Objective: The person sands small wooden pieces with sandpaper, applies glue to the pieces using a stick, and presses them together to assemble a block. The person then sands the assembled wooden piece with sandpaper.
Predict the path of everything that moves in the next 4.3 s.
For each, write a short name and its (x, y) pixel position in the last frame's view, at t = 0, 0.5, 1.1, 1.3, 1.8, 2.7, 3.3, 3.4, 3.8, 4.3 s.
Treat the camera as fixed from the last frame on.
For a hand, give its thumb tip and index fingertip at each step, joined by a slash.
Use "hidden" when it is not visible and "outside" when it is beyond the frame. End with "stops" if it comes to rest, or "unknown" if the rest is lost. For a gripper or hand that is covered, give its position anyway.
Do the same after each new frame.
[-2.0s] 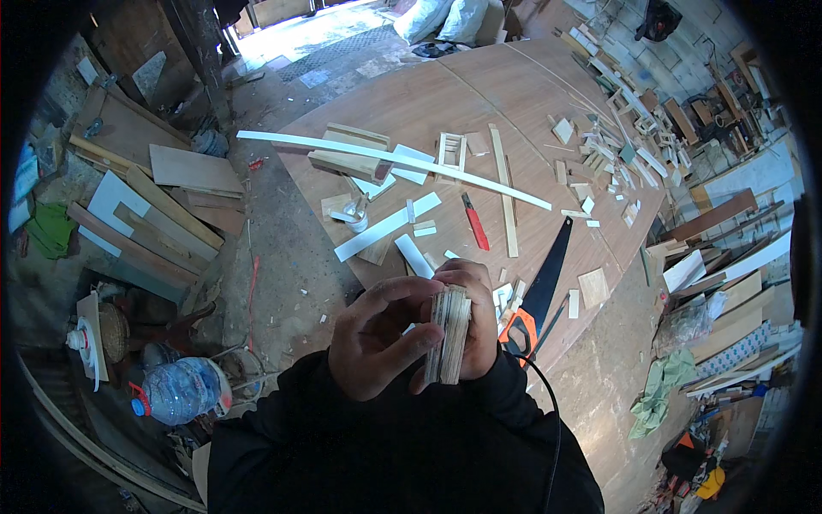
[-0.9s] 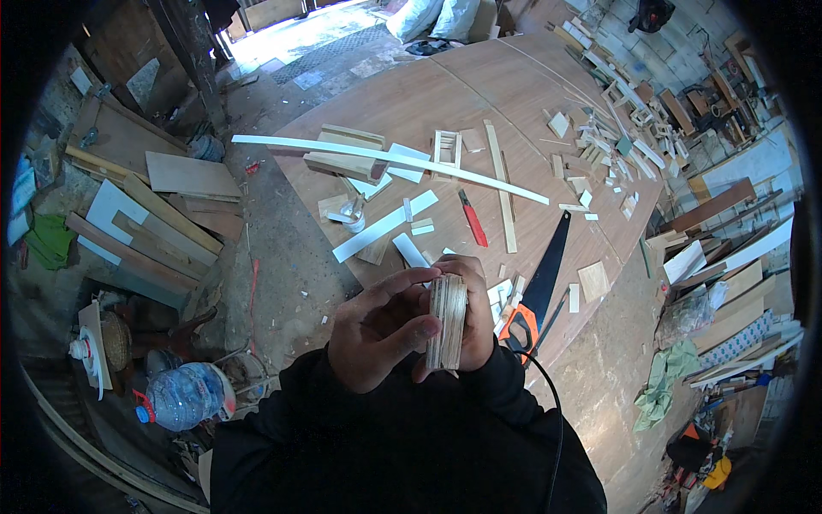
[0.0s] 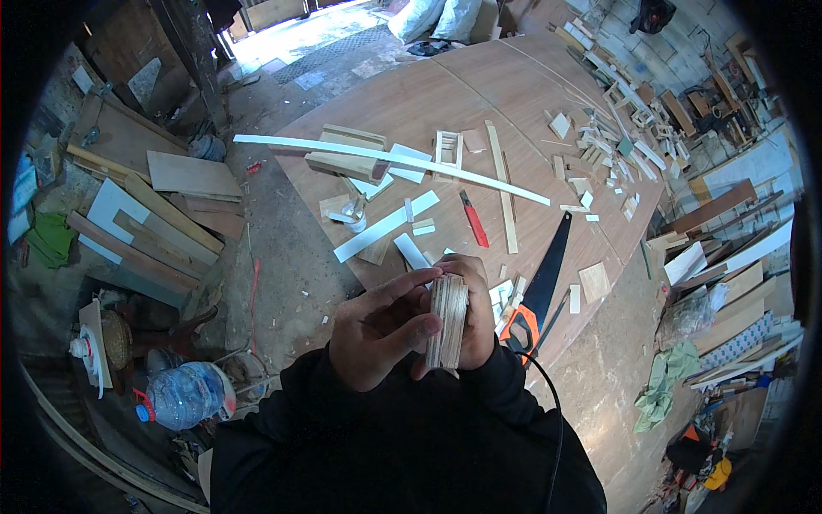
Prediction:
wooden block assembly: (446, 324) (462, 309) (441, 320) (437, 322) (442, 323) (459, 327) (432, 296) (427, 293) (414, 286) (459, 253)
left hand: (434, 322)/(431, 271) (343, 275)/(347, 230) (411, 307)/(409, 266) (412, 315)/(414, 281) (411, 335)/(406, 290) (428, 346)/(423, 295) (373, 262)/(393, 254) (360, 263)/(374, 256) (367, 281)/(375, 272) (339, 264)/(344, 258)
right hand: (407, 370)/(441, 265) (544, 315)/(427, 263) (506, 316)/(410, 287) (487, 333)/(406, 299) (493, 347)/(421, 304) (513, 348)/(433, 303) (482, 289)/(422, 272) (453, 287)/(421, 275) (415, 301)/(415, 276) (456, 262)/(471, 250)

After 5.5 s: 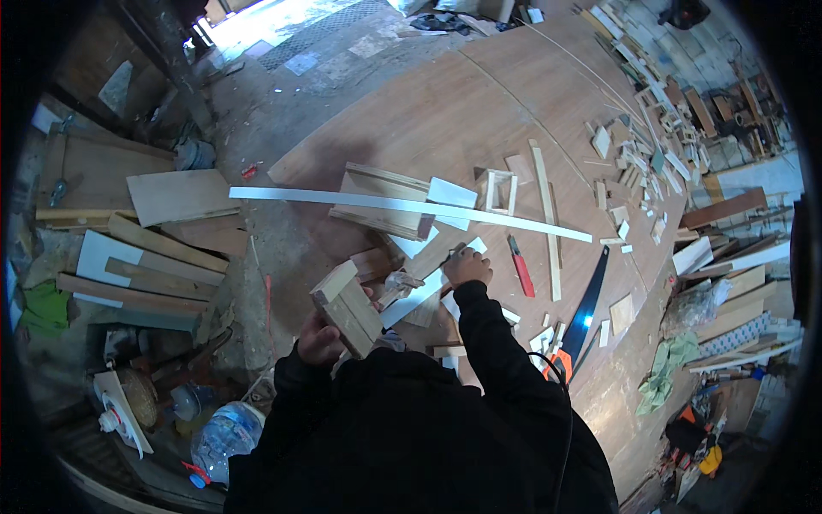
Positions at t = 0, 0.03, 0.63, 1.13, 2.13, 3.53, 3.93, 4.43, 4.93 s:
wooden block assembly: (347, 308) (346, 307) (345, 291) (413, 364) (449, 390) (433, 389) (423, 347) stops
small plywood strip: (453, 254) (454, 252) (461, 254) (449, 302) (473, 337) (485, 354) (475, 354) (466, 353) (469, 357)
left hand: (331, 332)/(350, 282) (331, 331)/(351, 281) (350, 330)/(331, 260) (426, 390)/(383, 344) (436, 393)/(410, 378) (437, 419)/(422, 328) (409, 401)/(417, 285) (396, 407)/(405, 298) (399, 401)/(415, 290)
right hand: (449, 262)/(464, 253) (450, 262)/(465, 253) (451, 265)/(453, 251) (458, 340)/(489, 336) (482, 378)/(495, 373) (577, 410)/(569, 338) (496, 418)/(515, 363) (470, 411)/(477, 377) (470, 415)/(478, 383)

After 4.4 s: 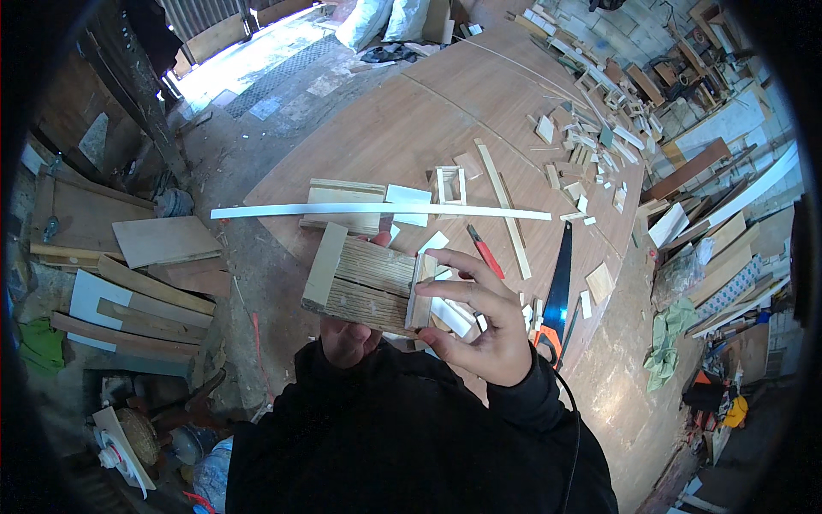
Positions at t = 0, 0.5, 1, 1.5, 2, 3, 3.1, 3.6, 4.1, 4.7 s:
wooden block assembly: (367, 281) (370, 281) (369, 278) (369, 274) (380, 257) (433, 239) (436, 235) (430, 187) (392, 152) (395, 155)
small plywood strip: (421, 293) (424, 296) (425, 295) (425, 289) (419, 272) hidden hidden hidden hidden hidden
right hand: (430, 338)/(424, 292) (431, 341)/(426, 298) (429, 338)/(429, 296) (427, 334)/(426, 291) (440, 328)/(461, 242) (465, 255)/(451, 260) (465, 252)/(451, 259) (446, 204)/(443, 217) (399, 160)/(400, 169) (404, 165)/(402, 167)

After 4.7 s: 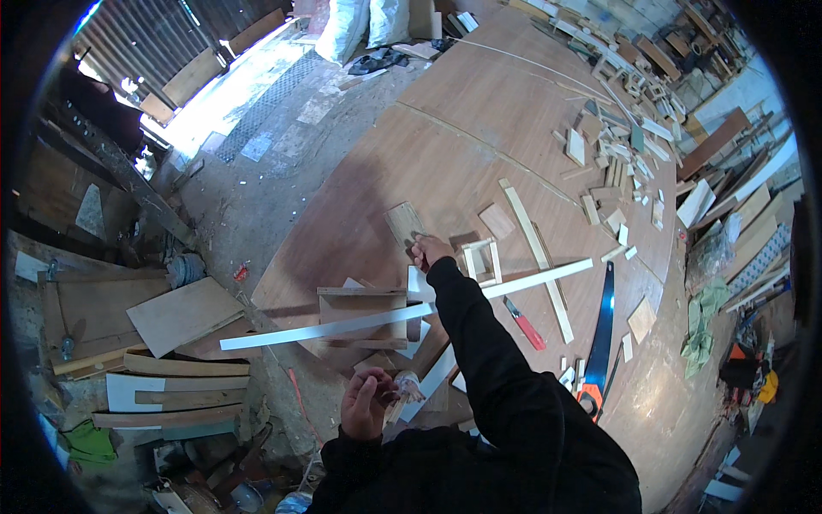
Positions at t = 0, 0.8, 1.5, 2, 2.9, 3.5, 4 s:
white rectangular wood slat: (477, 384) (477, 384) (477, 384) (477, 384) (486, 394) (488, 422) (534, 465)
white square wood piece: hidden (516, 419) (516, 419) (516, 419) (516, 419) (515, 419) (561, 438)
left hand: (370, 381)/(378, 374) (467, 432)/(469, 429) (473, 481)/(473, 477) (452, 473)/(454, 469) (466, 398)/(475, 377) (469, 430)/(459, 413) (511, 459)/(499, 442)
right hand: (418, 235)/(416, 237) (500, 443)/(496, 439) (517, 472)/(518, 472) (514, 458)/(515, 458) (540, 444)/(539, 438) (508, 428)/(523, 408) (568, 447)/(558, 426)

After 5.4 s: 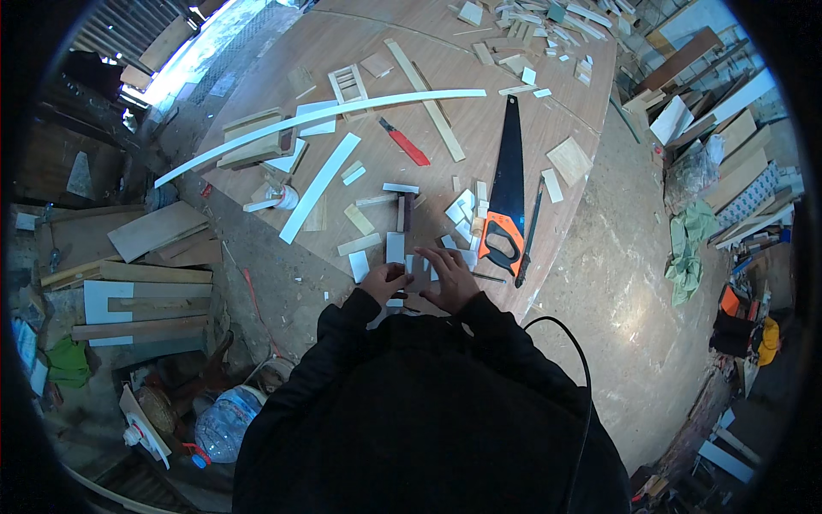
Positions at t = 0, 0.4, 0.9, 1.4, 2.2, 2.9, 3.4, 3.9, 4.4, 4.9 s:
white square wood piece: (410, 265) (410, 272) (388, 265) (388, 269) (405, 247) (398, 248) (382, 252) (365, 273) (358, 281) (380, 260)
small white-faced wood piece: hidden hidden (482, 229) (478, 215) (430, 240) (423, 251) (420, 257) (407, 286) (399, 292) (442, 281)
left hand: (408, 274)/(408, 270) (404, 272)/(399, 271) (385, 268)/(385, 251) (386, 270)/(380, 267) (410, 252)/(406, 241) (411, 253)/(408, 234) (406, 258)/(404, 236) (391, 272)/(399, 261) (392, 282)/(397, 265) (383, 252)/(393, 241)
right hand: (427, 291)/(423, 250) (423, 297)/(418, 258) (470, 234)/(489, 222) (482, 229)/(488, 229) (436, 259)/(447, 260) (427, 270)/(439, 267) (432, 272)/(443, 259) (415, 293)/(427, 279) (412, 300)/(418, 286) (466, 270)/(451, 254)

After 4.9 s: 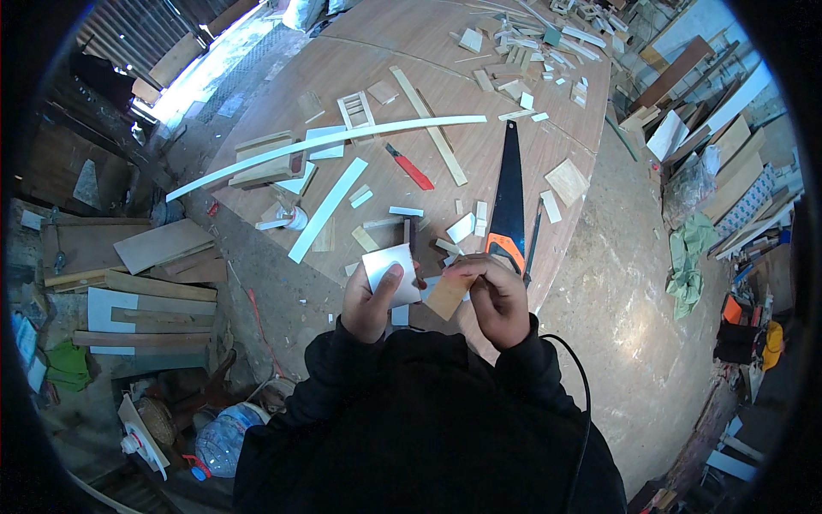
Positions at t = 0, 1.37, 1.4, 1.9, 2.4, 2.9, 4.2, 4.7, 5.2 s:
white square wood piece: (390, 275) (372, 294) (371, 294) (351, 311) (342, 337) (341, 332) (320, 295) (302, 275) (320, 262)
small white-faced wood piece: (448, 294) (405, 295) (404, 295) (391, 323) (385, 353) (384, 346) (348, 300) (319, 284) (327, 275)
left hand: (394, 267)/(403, 258) (394, 298)/(403, 272) (393, 298)/(403, 274) (388, 319)/(384, 291) (388, 365)/(368, 328) (377, 350)/(368, 320) (331, 292)/(333, 283) (315, 271)/(316, 268) (333, 263)/(331, 265)
right hand: (471, 284)/(457, 269) (422, 317)/(422, 296) (422, 318)/(420, 297) (412, 338)/(403, 325) (391, 366)/(403, 357) (397, 357)/(404, 349) (349, 307)/(350, 287) (415, 304)/(419, 292) (443, 294)/(449, 286)

